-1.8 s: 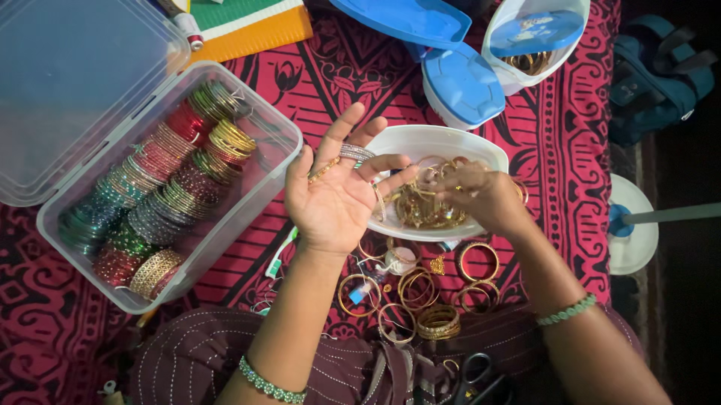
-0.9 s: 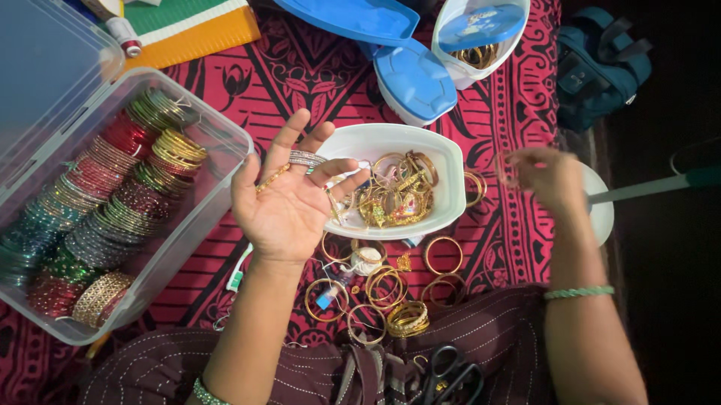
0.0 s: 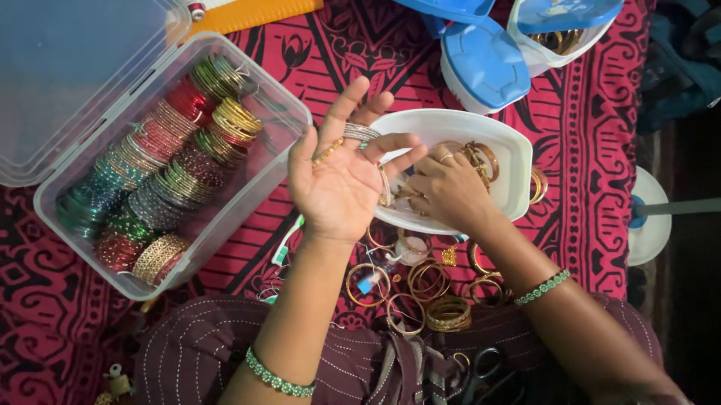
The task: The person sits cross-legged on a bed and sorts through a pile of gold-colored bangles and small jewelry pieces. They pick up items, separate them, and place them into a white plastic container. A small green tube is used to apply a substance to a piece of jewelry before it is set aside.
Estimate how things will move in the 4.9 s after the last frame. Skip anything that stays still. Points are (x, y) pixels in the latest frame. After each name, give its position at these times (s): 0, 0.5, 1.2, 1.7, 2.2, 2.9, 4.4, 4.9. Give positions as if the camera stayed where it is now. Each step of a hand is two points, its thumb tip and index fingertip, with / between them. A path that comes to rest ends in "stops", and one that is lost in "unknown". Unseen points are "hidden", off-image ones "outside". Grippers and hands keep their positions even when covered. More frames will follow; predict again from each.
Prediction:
dark blue earring card with yellow tag: (420, 175) (420, 175) (420, 175) (443, 169) (467, 164) (571, 246) (515, 402) (494, 366)
textured gold bangle: (327, 152) (337, 153) (339, 149) (341, 147) (345, 150) (399, 200) (364, 257) (352, 253)
bunch of silver bangles: (360, 133) (369, 138) (373, 134) (374, 134) (379, 136) (419, 172) (379, 242) (376, 236)
left hand: (304, 127)/(359, 88) (318, 130)/(375, 88) (318, 123)/(376, 86) (319, 121)/(377, 83) (330, 126)/(385, 88) (487, 218)/(492, 201) (453, 263)/(452, 269) (432, 251)/(430, 265)
right hand: (412, 200)/(418, 186) (425, 210)/(435, 197) (529, 165)/(531, 165) (419, 191)/(420, 169) (479, 156)/(466, 140) (502, 218)/(513, 186) (498, 287)/(446, 289) (473, 303)/(430, 284)

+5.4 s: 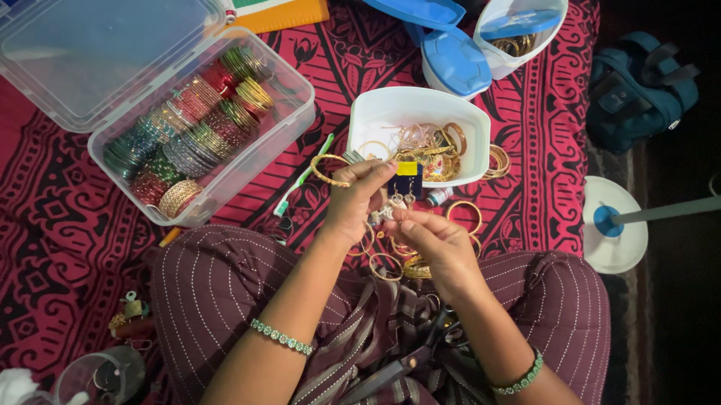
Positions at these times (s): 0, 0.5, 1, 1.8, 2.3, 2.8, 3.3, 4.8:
dark blue earring card with yellow tag: (407, 179) (402, 177) (399, 177) (402, 185) (317, 195) (316, 218) (410, 195) (419, 185)
textured gold bangle: (333, 170) (332, 172) (334, 171) (336, 168) (286, 144) (287, 153) (328, 165) (345, 187)
left hand: (390, 167)/(389, 180) (388, 163)/(387, 171) (384, 162)/(383, 169) (389, 167)/(389, 177) (304, 166)/(316, 185) (299, 192)/(316, 211) (398, 180)/(401, 184) (406, 170)/(406, 179)
right hand: (410, 224)/(397, 214) (402, 227)/(394, 214) (400, 226)/(397, 210) (441, 207)/(398, 210) (415, 229)/(371, 222) (411, 235)/(373, 232) (416, 233)/(403, 210) (417, 226)/(402, 217)

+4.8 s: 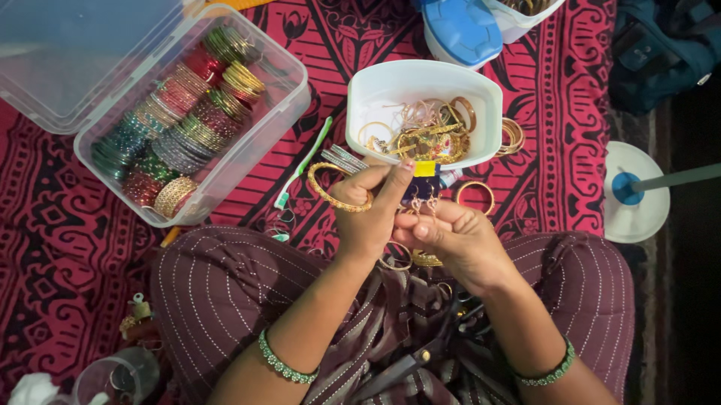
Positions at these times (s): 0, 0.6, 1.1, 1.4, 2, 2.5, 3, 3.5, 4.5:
dark blue earring card with yellow tag: (422, 180) (415, 180) (407, 175) (404, 173) (394, 165) (392, 164) (392, 164) (430, 181) (514, 153)
textured gold bangle: (339, 187) (332, 185) (326, 181) (326, 179) (316, 175) (312, 173) (312, 173) (350, 175) (308, 167)
bunch of silver bangles: (344, 161) (347, 165) (340, 165) (338, 164) (327, 161) (325, 160) (326, 159) (363, 159) hidden
left hand: (407, 166)/(407, 173) (396, 165)/(401, 177) (388, 160)/(392, 173) (385, 159)/(388, 171) (376, 151)/(379, 163) (373, 150)/(376, 160) (373, 149)/(377, 164) (415, 168)/(423, 174) (347, 137)/(357, 113)
right hand: (421, 225)/(404, 215) (409, 233)/(401, 210) (402, 226)/(387, 207) (399, 232)/(386, 205) (438, 214)/(394, 198) (438, 222)/(392, 200) (431, 229)/(391, 203) (459, 189)/(448, 178) (537, 133)/(544, 117)

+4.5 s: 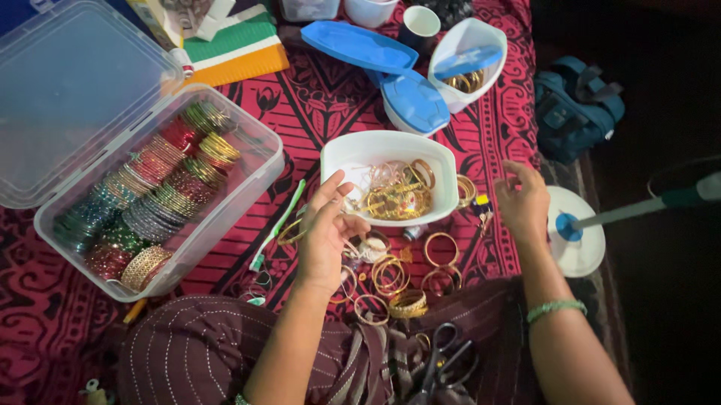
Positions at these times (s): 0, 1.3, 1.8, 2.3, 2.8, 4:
textured gold bangle: (296, 230) (290, 220) (289, 219) (299, 215) (372, 225) (279, 211)
bunch of silver bangles: hidden (335, 198) (328, 197) (340, 196) (390, 215) (274, 213)
wide copper-gold bangles: (422, 173) (422, 173) (422, 181) (422, 191) (455, 211) (457, 251)
left hand: (334, 199)/(340, 175) (316, 189)/(337, 168) (313, 188)/(337, 166) (328, 187)/(351, 169) (428, 243)/(435, 250) (310, 233)/(304, 245)
right hand: (499, 182)/(503, 167) (477, 208)/(477, 203) (397, 180)/(407, 158) (434, 203)/(430, 171) (480, 205)/(463, 195) (449, 254)/(443, 243)

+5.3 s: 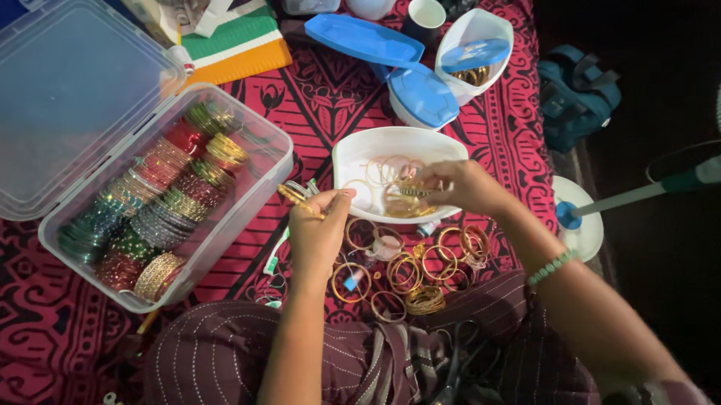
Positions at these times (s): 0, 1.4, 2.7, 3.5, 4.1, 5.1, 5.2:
textured gold bangle: (300, 201) (282, 214) (317, 229) (321, 230) (323, 231) (344, 227) (349, 230)
bunch of silver bangles: (300, 189) (329, 190) (352, 199) (357, 204) (358, 206) (378, 212) (382, 214)
green and gold bangle: (415, 191) (481, 157) stops
thin gold bangles: hidden hidden (419, 211) (412, 228) (421, 223) (409, 231) (417, 233)
left hand: (346, 195)/(353, 191) (302, 190)/(331, 164) (312, 213)/(360, 157) (293, 214)/(352, 162) (297, 218)/(355, 166) (318, 212)/(380, 174) (326, 212)/(388, 175)
right hand: (426, 203)/(419, 183) (402, 180)/(395, 173) (429, 237)/(421, 235) (423, 244)/(426, 245) (423, 233)/(432, 224) (404, 241)/(396, 236) (404, 242)/(387, 234)

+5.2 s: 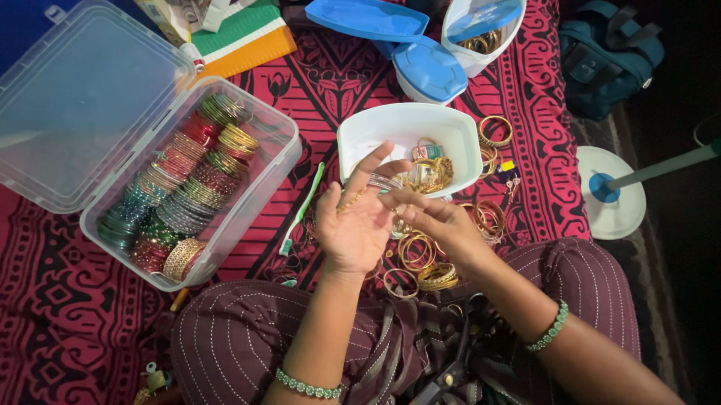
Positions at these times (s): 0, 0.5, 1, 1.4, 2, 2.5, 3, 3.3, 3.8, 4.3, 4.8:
textured gold bangle: (351, 200) (339, 190) (317, 187) (319, 190) (361, 185) (397, 208) (437, 247) (440, 241) (437, 276) (434, 280) (431, 271)
bunch of silver bangles: (383, 183) (369, 177) (341, 171) (345, 173) (396, 181) (428, 221) (460, 281) (464, 310) hidden hidden hidden
thin pale gold bangles: hidden hidden (365, 204) (369, 207) (396, 234) (401, 271) (414, 306) (420, 339) (411, 329) (408, 333) (398, 334)
thin gold bangles: (425, 207) (466, 216) (499, 214) (503, 213) (509, 212) stops
textured gold bangle: hidden hidden hidden (424, 170) (464, 130) (402, 203) (441, 243) (446, 238) (442, 275) (439, 278) (436, 269)
left hand: (327, 182)/(389, 146) (322, 172)/(373, 139) (307, 172)/(340, 140) (307, 170)/(342, 145) (337, 159)/(397, 131) (373, 178)/(431, 158) (425, 210)/(489, 217) (473, 280)/(485, 265) (398, 256)/(427, 247) (444, 294)/(434, 292) (441, 298)/(445, 268)
right hand: (409, 214)/(394, 208) (472, 185)/(457, 193) (494, 213)/(503, 220) (419, 161)/(409, 156) (493, 136)/(490, 133) (434, 191)/(423, 181) (454, 263)/(396, 226) (459, 269)/(414, 217) (428, 309)/(430, 225) (416, 336)/(421, 261) (424, 306)/(428, 244)

